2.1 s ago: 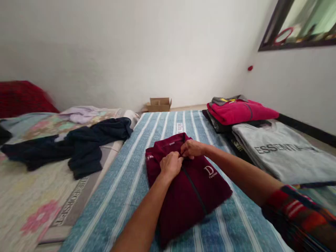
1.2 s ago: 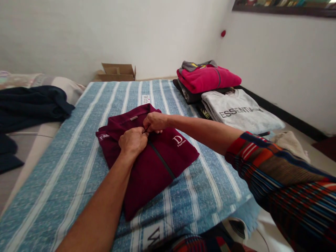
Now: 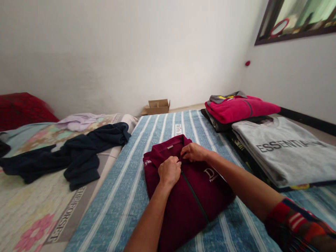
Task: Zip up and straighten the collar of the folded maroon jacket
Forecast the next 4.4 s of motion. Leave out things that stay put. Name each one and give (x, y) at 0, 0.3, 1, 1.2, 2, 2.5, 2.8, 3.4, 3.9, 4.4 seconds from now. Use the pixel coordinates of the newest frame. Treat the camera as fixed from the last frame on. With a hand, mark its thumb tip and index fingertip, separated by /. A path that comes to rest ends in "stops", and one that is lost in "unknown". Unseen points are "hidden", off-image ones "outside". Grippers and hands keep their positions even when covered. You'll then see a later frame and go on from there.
maroon zip-up jacket: (186, 186) (185, 187) (184, 186) (185, 186) (180, 180) (180, 180) (180, 181) (180, 180) (181, 181) (182, 182)
left hand: (179, 163)/(179, 165) (179, 163)/(178, 164) (178, 162)/(178, 164) (179, 162)/(178, 164) (180, 158)/(177, 157) (180, 159)/(177, 158) (180, 159)/(177, 158) (180, 159)/(177, 157) (180, 159)/(179, 159) (180, 161)/(178, 162)

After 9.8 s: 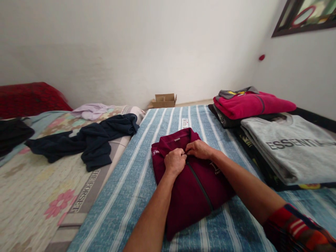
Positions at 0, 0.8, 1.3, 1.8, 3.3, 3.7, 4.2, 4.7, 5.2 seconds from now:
left hand: (184, 155)/(184, 157) (186, 155)/(185, 155) (175, 154)/(180, 146) (166, 156)/(174, 147) (172, 160)/(170, 150) (172, 162)/(170, 152) (170, 164)/(168, 155) (171, 163)/(162, 154) (164, 159)/(163, 156)
right hand: (189, 154)/(185, 155) (191, 152)/(187, 149) (193, 152)/(187, 143) (198, 152)/(197, 151) (175, 158)/(179, 151) (176, 158)/(179, 153) (179, 156)/(179, 155) (177, 158)/(181, 154) (199, 150)/(199, 150)

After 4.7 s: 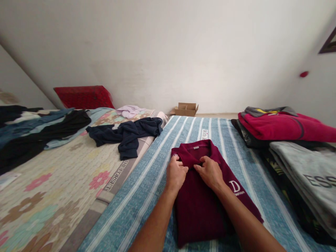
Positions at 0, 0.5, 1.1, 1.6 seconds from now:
left hand: (189, 168)/(182, 157) (184, 163)/(183, 159) (192, 156)/(193, 155) (212, 152)/(208, 157)
right hand: (196, 165)/(199, 162) (219, 162)/(218, 162) (222, 160)/(220, 163) (219, 156)/(222, 153)

